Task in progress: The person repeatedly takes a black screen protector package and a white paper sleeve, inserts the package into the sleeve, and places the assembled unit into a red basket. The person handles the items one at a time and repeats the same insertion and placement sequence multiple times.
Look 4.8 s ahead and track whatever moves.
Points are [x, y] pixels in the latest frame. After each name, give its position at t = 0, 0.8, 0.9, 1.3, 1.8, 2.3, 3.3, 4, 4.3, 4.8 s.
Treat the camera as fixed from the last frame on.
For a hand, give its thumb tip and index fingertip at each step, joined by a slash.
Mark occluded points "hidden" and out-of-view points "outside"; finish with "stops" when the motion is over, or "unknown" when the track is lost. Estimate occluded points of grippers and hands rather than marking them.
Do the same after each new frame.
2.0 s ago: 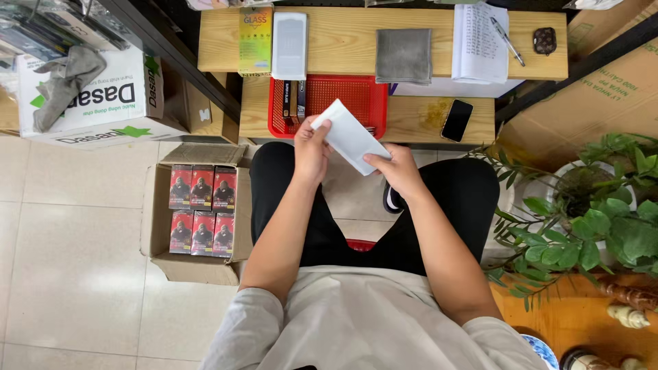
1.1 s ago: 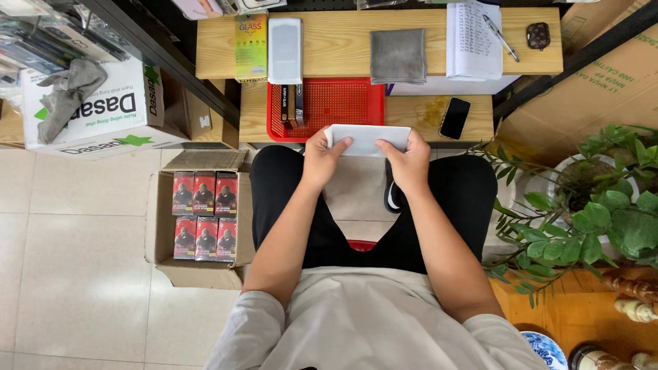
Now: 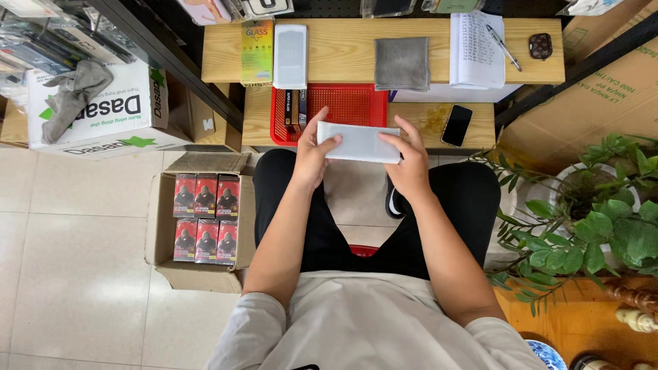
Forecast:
white paper sleeve with screen protector: [359, 143] [373, 145] [374, 145] [367, 141] [367, 139] [380, 109] outside stops
white paper sleeve: [291, 57] [291, 57] [291, 57] [291, 57] [291, 57] [291, 57] [291, 57] [291, 58] [353, 65] [352, 77]
left hand: [340, 136]/[329, 113] [369, 151]/[352, 134] [367, 149]/[352, 133] [351, 140]/[346, 132] [345, 138]/[347, 136] [337, 133]/[321, 116] [339, 118]/[340, 106] [296, 86]/[296, 92] [349, 94]/[349, 100] [358, 57]/[360, 61]
right hand: [378, 154]/[382, 133] [368, 149]/[393, 147] [369, 148]/[393, 149] [387, 143]/[391, 144] [391, 141]/[388, 138] [401, 125]/[399, 115] [348, 92]/[351, 72] [375, 79]/[385, 63] [367, 76]/[369, 66] [359, 104]/[358, 98]

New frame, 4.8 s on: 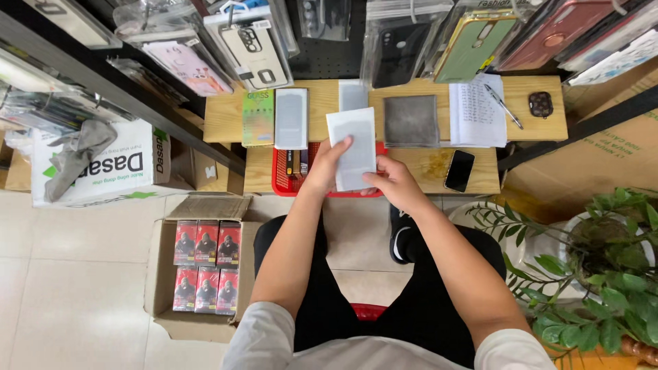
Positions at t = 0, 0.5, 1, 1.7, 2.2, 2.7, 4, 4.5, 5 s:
white paper sleeve: [353, 149] [356, 150] [377, 194] [397, 227] [376, 206] [370, 191] [339, 175] [367, 194] [355, 184]
black HD screen protector: hidden [354, 111] [385, 155] [441, 154] [383, 196] [377, 188] [348, 169] [377, 194] [363, 181]
left hand: [359, 135]/[361, 132] [360, 138]/[365, 144] [385, 179]/[389, 184] [392, 210]/[425, 213] [364, 172]/[405, 189] [361, 165]/[395, 177] [325, 147]/[367, 154] [366, 172]/[388, 177] [340, 149]/[376, 157]
right hand: [361, 174]/[360, 168] [360, 176]/[361, 172] [415, 171]/[390, 144] [490, 127]/[459, 105] [413, 153]/[392, 144] [401, 182]/[394, 139] [345, 239]/[328, 214] [390, 196]/[373, 161] [359, 220]/[341, 186]

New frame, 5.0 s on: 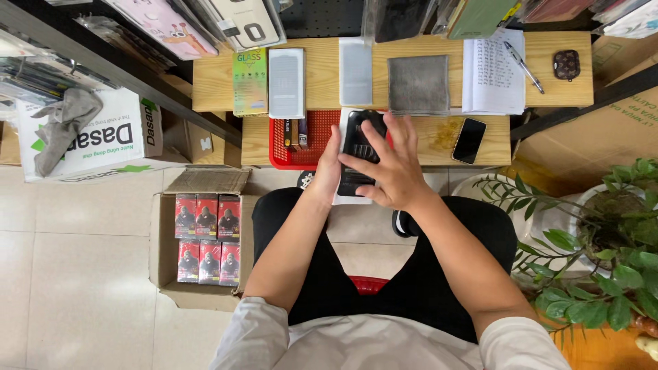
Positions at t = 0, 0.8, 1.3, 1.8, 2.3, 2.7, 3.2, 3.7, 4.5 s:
white paper sleeve: [353, 156] [339, 146] [365, 166] [357, 157] [328, 143] [323, 141] [340, 147] [362, 164] [339, 146]
black HD screen protector: [362, 153] [348, 141] [374, 165] [365, 153] [335, 134] [323, 130] [344, 142] [372, 158] [353, 140]
left hand: [336, 117]/[376, 126] [323, 108]/[365, 111] [362, 144]/[386, 142] [349, 119]/[380, 123] [312, 112]/[355, 112] [296, 110]/[334, 101] [317, 118]/[365, 120] [358, 139]/[385, 139] [342, 121]/[354, 116]
right hand: [356, 196]/[337, 158] [351, 217]/[327, 180] [383, 177]/[362, 135] [363, 194]/[344, 155] [344, 223]/[324, 188] [366, 208]/[348, 173] [382, 186]/[365, 145] [407, 163]/[401, 114] [378, 208]/[354, 167]

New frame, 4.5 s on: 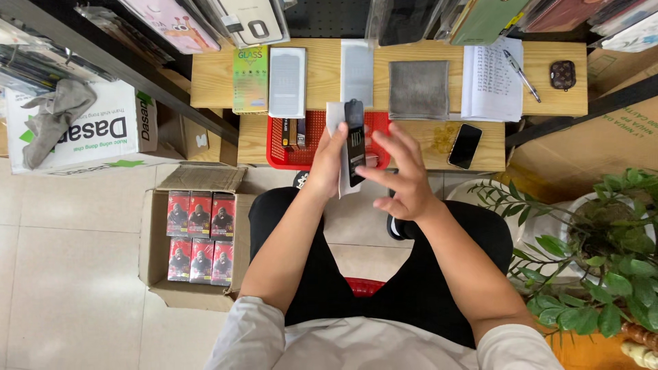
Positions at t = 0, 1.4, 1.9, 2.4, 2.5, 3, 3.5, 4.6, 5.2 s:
white paper sleeve: [340, 148] [373, 162] [349, 144] [360, 149] [361, 150] [359, 148] [358, 148] [350, 150] [360, 161]
black HD screen protector: [355, 143] [392, 151] [414, 150] [405, 159] [404, 159] [404, 160] [403, 158] [359, 149] [369, 158]
left hand: [344, 124]/[355, 119] [402, 195]/[391, 124] [364, 135]/[349, 106] [377, 144]/[369, 115] [378, 145]/[370, 115] [376, 144]/[366, 115] [377, 144]/[366, 115] [333, 125]/[382, 131] [356, 138]/[385, 144]
right hand: [379, 211]/[356, 170] [416, 142]/[405, 109] [444, 117]/[414, 98] [437, 129]/[404, 109] [437, 129]/[404, 108] [435, 128]/[401, 108] [433, 127]/[401, 107] [397, 154]/[399, 126] [372, 186]/[354, 152]

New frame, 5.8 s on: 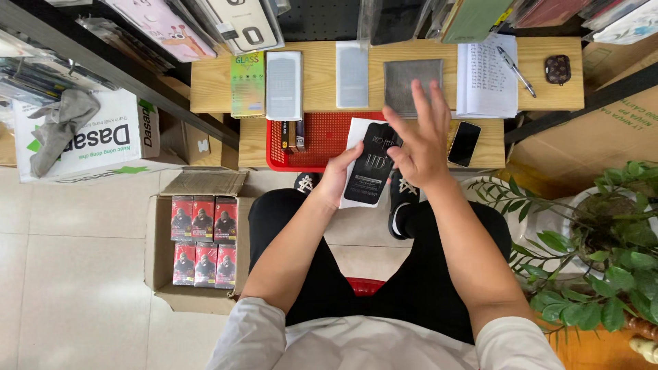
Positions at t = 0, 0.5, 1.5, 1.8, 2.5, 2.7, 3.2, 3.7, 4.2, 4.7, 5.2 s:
white paper sleeve: [363, 162] [365, 161] [363, 153] [363, 156] [379, 183] [386, 191] [383, 161] [374, 151] [358, 122] [376, 127] [373, 125]
black HD screen protector: [373, 163] [372, 163] [420, 147] [428, 156] [451, 131] [441, 135] hidden hidden hidden hidden hidden
left hand: [363, 142]/[384, 142] [356, 134]/[391, 145] [360, 137]/[361, 151] [362, 131]/[363, 142] [394, 176]/[384, 177] [399, 179]/[392, 181] [381, 146]/[380, 147] [384, 147]/[377, 135] [330, 116]/[324, 115] [370, 134]/[351, 124] [357, 125]/[354, 120]
right hand: [390, 150]/[383, 108] [412, 147]/[402, 117] [451, 116]/[413, 107] [479, 133]/[404, 109] [512, 101]/[457, 80] [496, 103]/[440, 85] [434, 121]/[399, 112] [390, 132]/[392, 133] [383, 138]/[384, 133] [374, 135]/[401, 126] [388, 127]/[399, 124]

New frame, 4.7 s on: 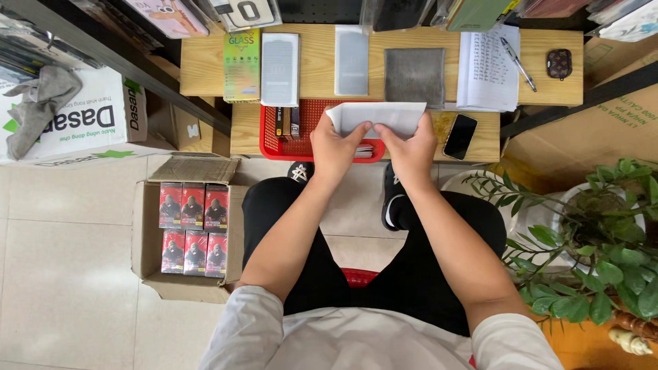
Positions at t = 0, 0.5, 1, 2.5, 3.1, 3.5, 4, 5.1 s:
white paper sleeve: [376, 118] [374, 116] [372, 116] [380, 120] [371, 113] [363, 76] [350, 55] [348, 59]
white paper sleeve with screen protector: [280, 69] [280, 69] [280, 69] [280, 69] [280, 69] [280, 69] [280, 69] [306, 92]
left hand: [370, 125]/[350, 113] [357, 115]/[354, 109] [350, 115]/[351, 110] [369, 124]/[353, 119] [353, 118]/[348, 112] [361, 130]/[348, 110] [347, 141]/[340, 126] [303, 123]/[301, 128]
right hand: [374, 126]/[402, 118] [389, 118]/[400, 116] [394, 120]/[395, 118] [374, 125]/[404, 123] [391, 120]/[390, 120] [373, 106]/[372, 92] [350, 94]/[352, 74] [361, 167]/[358, 155]

